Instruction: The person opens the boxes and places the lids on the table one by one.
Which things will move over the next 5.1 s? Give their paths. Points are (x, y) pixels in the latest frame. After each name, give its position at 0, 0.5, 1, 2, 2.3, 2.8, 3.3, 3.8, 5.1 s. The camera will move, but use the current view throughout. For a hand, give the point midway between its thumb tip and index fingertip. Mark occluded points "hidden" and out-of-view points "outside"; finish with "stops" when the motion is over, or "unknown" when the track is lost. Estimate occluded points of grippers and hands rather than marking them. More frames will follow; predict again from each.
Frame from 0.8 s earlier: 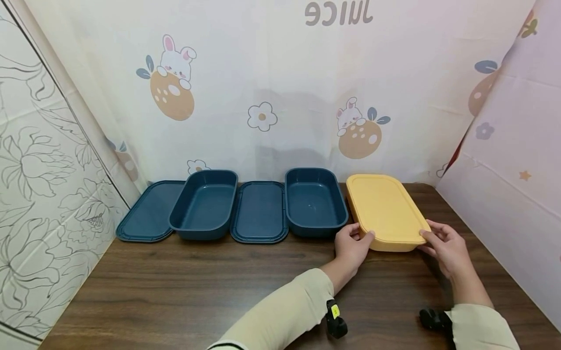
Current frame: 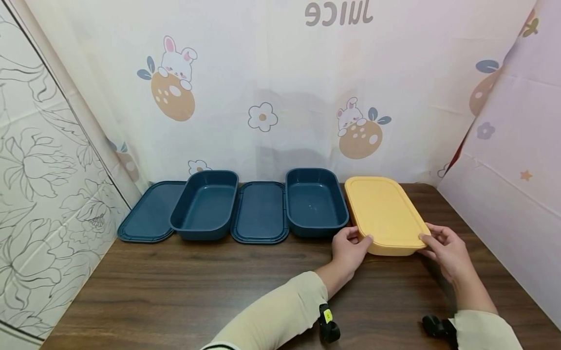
yellow plastic box: (391, 251) (391, 253) (391, 256) (393, 262) stops
left hand: (378, 234) (377, 237) (378, 239) stops
right hand: (432, 231) (432, 233) (432, 235) (434, 241) (434, 241) (438, 235) (429, 232) (417, 237) (421, 259)

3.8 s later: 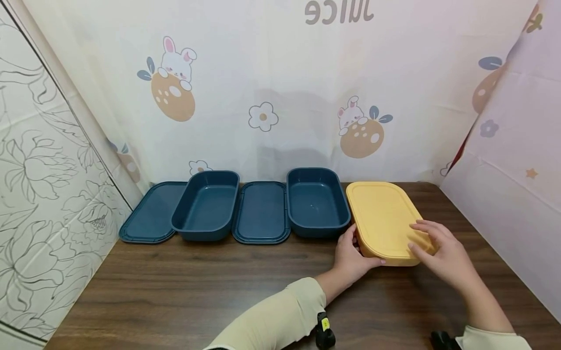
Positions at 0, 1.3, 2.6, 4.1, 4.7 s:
yellow plastic lid: (389, 220) (390, 219) (392, 213) (401, 205) (407, 201)
yellow plastic box: (394, 262) (395, 262) (388, 252) (386, 232) (389, 226)
right hand: (420, 237) (424, 259) (430, 252) (442, 242) (447, 238)

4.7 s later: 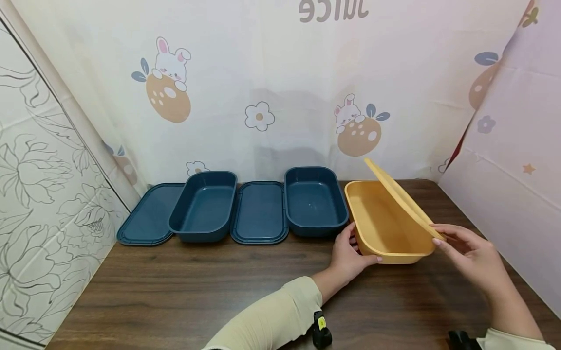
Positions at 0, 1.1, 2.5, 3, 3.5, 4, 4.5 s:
yellow plastic lid: (404, 199) (416, 194) (436, 193) (449, 193) (459, 198) (460, 204) (456, 205)
right hand: (445, 236) (459, 234) (470, 234) (481, 233) (483, 232) (478, 230) (485, 229)

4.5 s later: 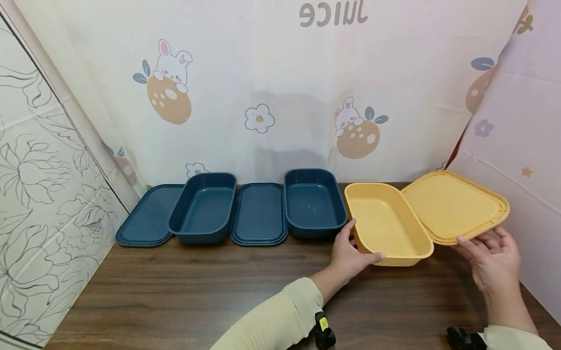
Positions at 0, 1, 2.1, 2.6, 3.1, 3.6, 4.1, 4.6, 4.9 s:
yellow plastic lid: (453, 207) (456, 213) (450, 216) (445, 217) (440, 216) (439, 215) (439, 213) (437, 211) (436, 209)
right hand: (482, 231) (495, 231) (485, 237) (476, 241) (480, 244) (469, 244) (452, 247) (450, 245) (449, 243)

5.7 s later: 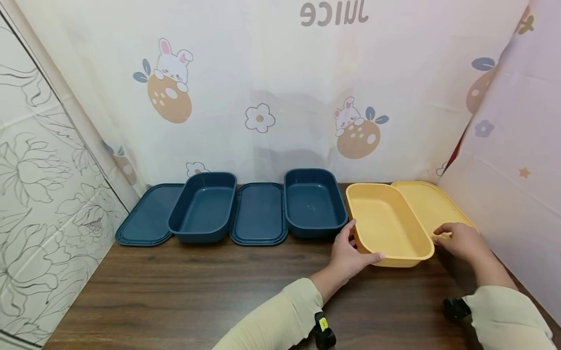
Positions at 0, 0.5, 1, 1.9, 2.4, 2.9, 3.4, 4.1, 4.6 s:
right hand: (447, 237) (448, 235) (440, 234) (432, 243) (436, 241) (434, 237) (431, 233) stops

